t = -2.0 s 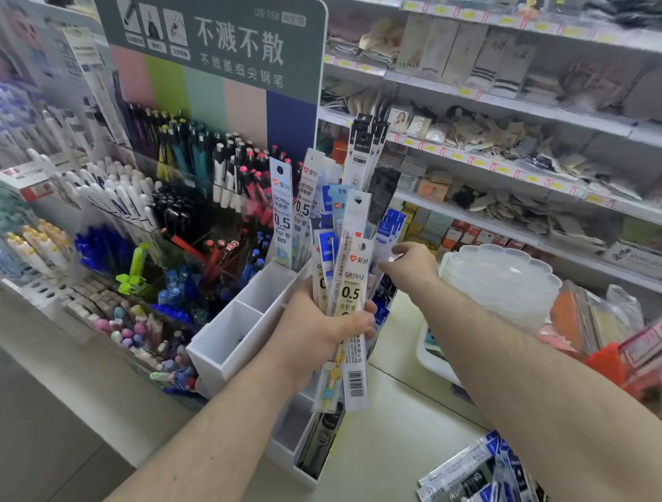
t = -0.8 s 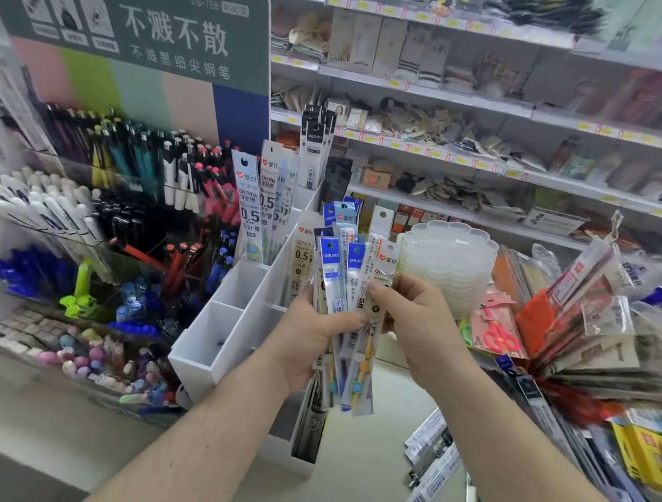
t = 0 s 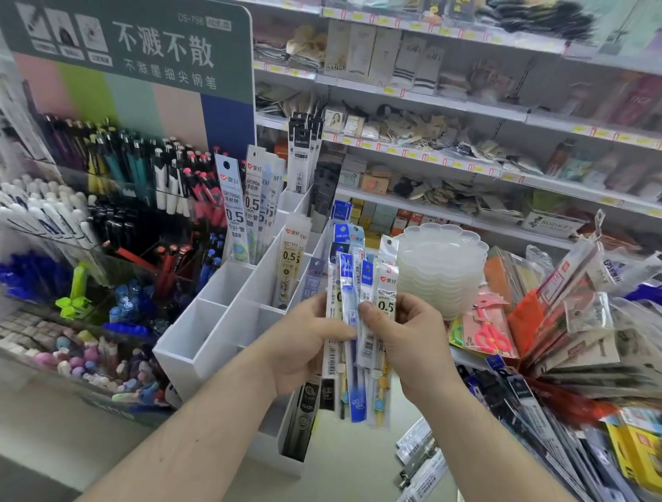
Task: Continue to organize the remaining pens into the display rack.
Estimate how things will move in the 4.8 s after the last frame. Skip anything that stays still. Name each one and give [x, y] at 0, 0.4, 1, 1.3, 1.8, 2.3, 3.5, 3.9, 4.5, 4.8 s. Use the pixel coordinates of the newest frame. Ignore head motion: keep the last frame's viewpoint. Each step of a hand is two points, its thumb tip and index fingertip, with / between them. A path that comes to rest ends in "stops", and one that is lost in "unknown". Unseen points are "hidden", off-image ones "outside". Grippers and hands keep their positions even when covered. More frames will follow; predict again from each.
bundle of assorted pen refill packs: [352, 321] [355, 314] [343, 312] [344, 314] [350, 314] [344, 313] [335, 307] [321, 299] [216, 276] [207, 276]
yellow 0.5 pen refill packs: [383, 331] [390, 335] [392, 332] [397, 324] [389, 318] [401, 322] [418, 334] [403, 330] [370, 271] [323, 245]
yellow 0.5 pen refill packs: hidden hidden hidden hidden hidden hidden hidden [348, 293] [249, 265] [239, 265]
navy-topped white refill pack: hidden [342, 309] [324, 301] [328, 304] [340, 303] [339, 302] [331, 302] [318, 291] [204, 270] [192, 271]
left hand: [357, 334]/[364, 304] [371, 333]/[365, 301] [361, 315]/[375, 301] [360, 322]/[381, 305] [366, 322]/[384, 307] [365, 318]/[371, 304] [362, 333]/[352, 299] [352, 320]/[341, 291] [259, 305]/[250, 252] [250, 299]/[235, 249]
right hand: [361, 304]/[366, 299] [360, 306]/[361, 298] [369, 299]/[363, 295] [369, 308]/[366, 297] [362, 304]/[358, 297] [378, 293]/[364, 307] [442, 266]/[391, 289] [411, 269]/[388, 293] [378, 252]/[375, 267] [325, 229]/[322, 237]

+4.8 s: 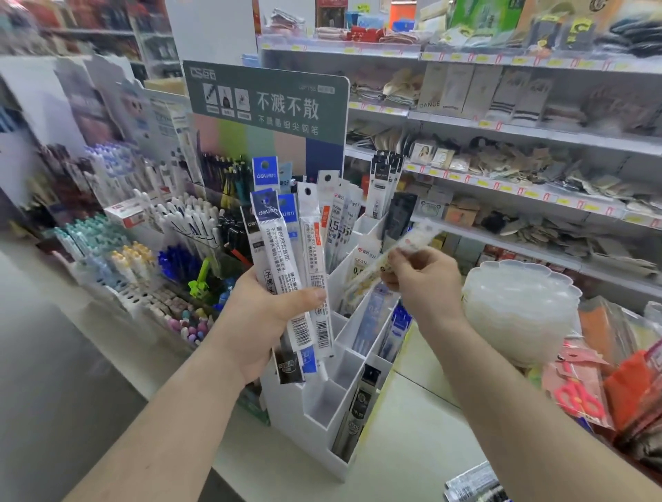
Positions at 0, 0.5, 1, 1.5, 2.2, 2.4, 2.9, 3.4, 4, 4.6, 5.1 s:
bundle of assorted pen refill packs: [292, 274] [317, 279] [372, 302] [383, 309] [382, 316] [380, 316] [374, 298] [360, 298] [314, 273] [304, 279] [332, 296]
yellow 0.5 pen refill packs: [388, 264] [363, 271] stops
yellow 0.5 pen refill packs: [316, 269] [342, 273] [432, 304] [459, 303] [455, 311] [452, 300] [428, 301] [418, 298] [449, 263] [357, 276] [354, 289]
navy-topped white refill pack: [282, 269] [309, 272] [371, 296] [382, 304] [376, 301] [378, 301] [371, 298] [356, 298] [309, 268] [298, 274] [328, 289]
left hand: [320, 297]/[315, 257] [345, 306]/[342, 261] [407, 328]/[407, 292] [416, 338]/[409, 316] [411, 312]/[413, 304] [421, 345]/[418, 306] [400, 331]/[405, 306] [395, 322]/[393, 297] [343, 295]/[344, 282] [336, 298]/[338, 279] [363, 317]/[362, 299]
right hand: [391, 251]/[387, 257] [372, 263]/[377, 268] [413, 282]/[396, 280] [451, 282]/[430, 278] [447, 290]/[430, 294] [432, 281]/[420, 286] [415, 293]/[399, 304] [410, 296]/[393, 298] [428, 268]/[426, 273] [348, 296]/[349, 297] [387, 282]/[386, 281]

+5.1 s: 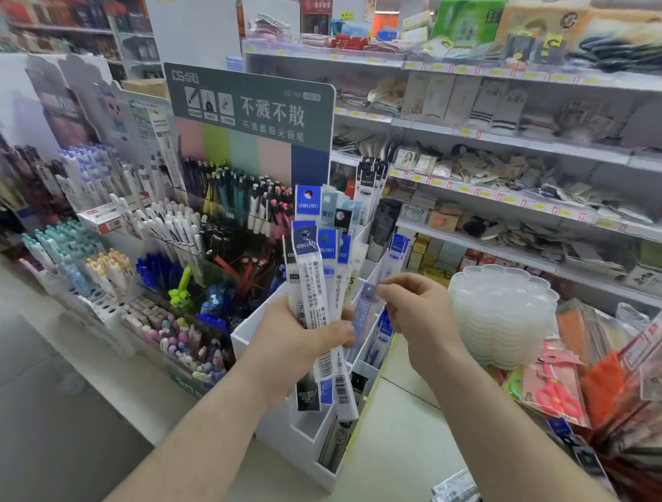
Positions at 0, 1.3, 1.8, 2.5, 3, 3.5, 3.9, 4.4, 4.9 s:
bundle of assorted pen refill packs: [319, 305] [372, 332] [367, 336] [367, 327] [354, 307] [337, 285] [338, 292] [352, 304] [379, 315]
blue-topped Deli refill packs: hidden [399, 339] [406, 351] [394, 340] [402, 324] [427, 254] [393, 263] [392, 265] hidden
navy-topped white refill pack: [314, 298] [372, 327] [366, 328] [372, 323] [357, 305] [341, 285] [342, 294] [356, 304] [385, 316]
black-topped Deli refill pack: hidden [351, 340] [348, 339] [351, 336] [336, 319] [324, 298] [326, 307] [339, 315] [368, 310]
left hand: [350, 326]/[349, 307] [395, 346]/[399, 322] [388, 355]/[387, 330] [391, 353]/[387, 321] [376, 331]/[374, 315] [362, 306]/[362, 294] [367, 314]/[365, 303] [381, 324]/[377, 314] [402, 350]/[406, 315]
right hand: [374, 289]/[373, 288] [385, 313]/[389, 311] [406, 309]/[399, 309] [402, 329]/[393, 315] [405, 308]/[402, 312] [421, 254]/[424, 257] [386, 264]/[390, 273] [390, 276]/[398, 278] [360, 315]/[384, 315]

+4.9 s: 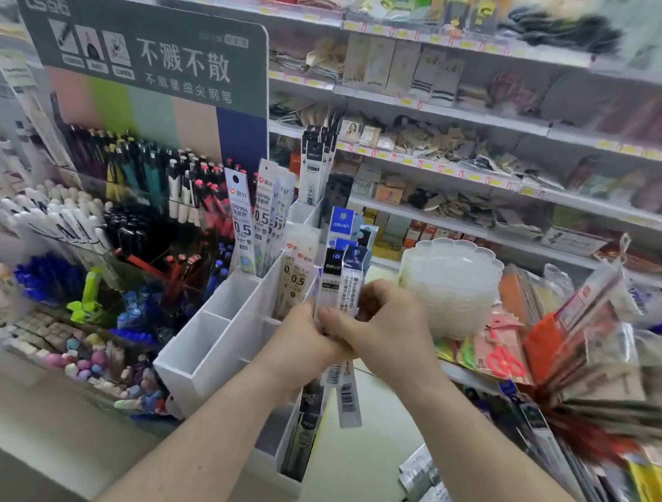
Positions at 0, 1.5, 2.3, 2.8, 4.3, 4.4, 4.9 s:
bundle of assorted pen refill packs: [339, 311] [311, 295] [331, 317] [332, 319] [331, 323] [326, 321] [311, 300]
blue-topped Deli refill pack: hidden [323, 290] [331, 307] [343, 325] [368, 324] [386, 308] [390, 242]
black-topped Deli refill pack: [327, 305] [311, 311] [338, 327] [360, 333] [399, 337] [416, 328] [412, 246]
light blue pen refill packs: hidden hidden hidden hidden [330, 318] [322, 321] [308, 300]
left hand: [367, 348]/[368, 306] [333, 315]/[338, 302] [350, 333]/[356, 299] [358, 322]/[356, 298] [358, 326]/[357, 305] [345, 318]/[351, 303] [328, 302]/[329, 293]
right hand: [319, 313]/[345, 310] [356, 320]/[349, 325] [325, 304]/[325, 294] [348, 302]/[345, 293] [366, 291]/[371, 302] [393, 280]/[401, 291] [390, 232]/[390, 246]

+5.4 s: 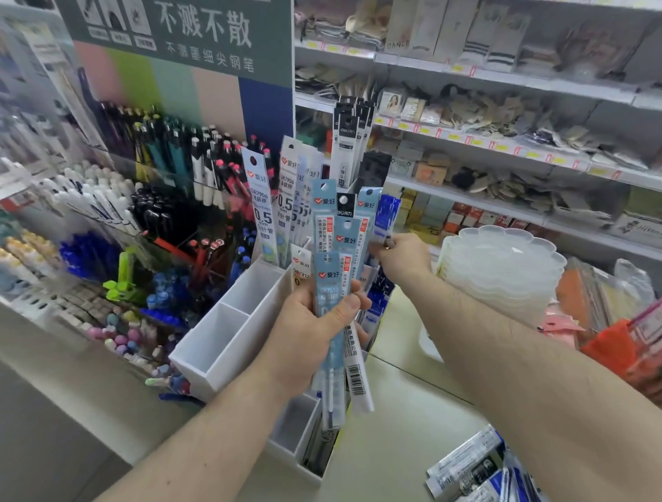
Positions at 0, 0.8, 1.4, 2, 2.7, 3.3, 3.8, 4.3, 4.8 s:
bundle of assorted pen refill packs: [335, 295] [338, 299] [337, 302] [344, 278] [277, 241] [292, 258] [338, 285] [373, 321] [369, 328]
black-topped Deli refill pack: [442, 263] [422, 303] [438, 311] [442, 204] [356, 125] [347, 148] [351, 141] stops
light blue pen refill packs: [333, 300] [335, 301] [334, 304] [341, 278] [274, 241] [291, 258] [336, 285] [382, 339] [389, 335]
left hand: [359, 302]/[359, 288] [358, 302]/[360, 289] [356, 301]/[360, 288] [370, 276]/[369, 266] [311, 244]/[316, 227] [325, 252]/[324, 237] [371, 279]/[365, 268] [382, 316]/[408, 301] [386, 327]/[393, 308]
right hand: [371, 241]/[373, 254] [421, 292]/[414, 284] [443, 297]/[445, 300] [443, 205]/[451, 203] [369, 110]/[368, 126] [351, 162]/[359, 171] [385, 224]/[388, 248] [396, 296]/[388, 297] [408, 294]/[403, 290]

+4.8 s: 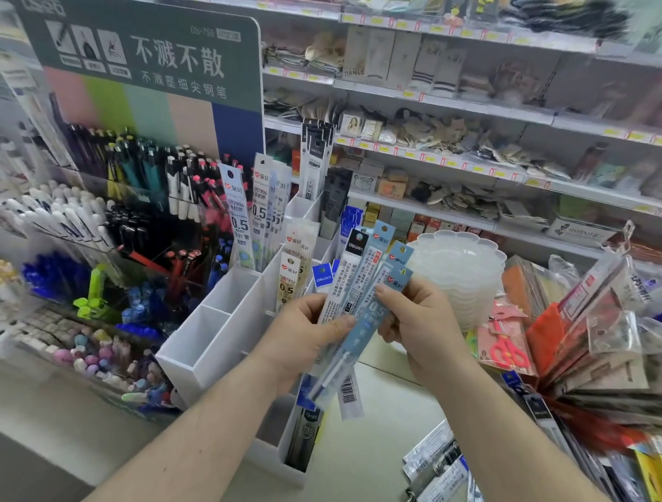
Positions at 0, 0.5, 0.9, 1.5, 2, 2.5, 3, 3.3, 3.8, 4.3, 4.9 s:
bundle of assorted pen refill packs: [341, 321] [337, 324] [341, 328] [334, 323] [330, 321] [328, 327] [332, 331] [328, 316] [324, 323] [281, 304] [249, 321]
light blue pen refill packs: [359, 326] [359, 326] [372, 311] [368, 296] [387, 294] [359, 321] [363, 318] [403, 299] [413, 284] [434, 271] [385, 264]
left hand: [355, 318]/[361, 301] [354, 312]/[362, 302] [374, 327]/[378, 313] [354, 340]/[364, 304] [360, 332]/[358, 306] [349, 305]/[358, 309] [353, 313]/[365, 324] [343, 303]/[360, 308] [345, 318]/[353, 301] [316, 311]/[307, 311] [294, 326]/[281, 318]
right hand: [373, 289]/[369, 286] [367, 297]/[365, 294] [371, 304]/[372, 297] [375, 270]/[351, 278] [384, 273]/[381, 278] [351, 301]/[353, 303] [365, 301]/[356, 300] [401, 283]/[401, 286] [416, 266]/[421, 273] [429, 253]/[435, 256] [369, 249]/[370, 260]

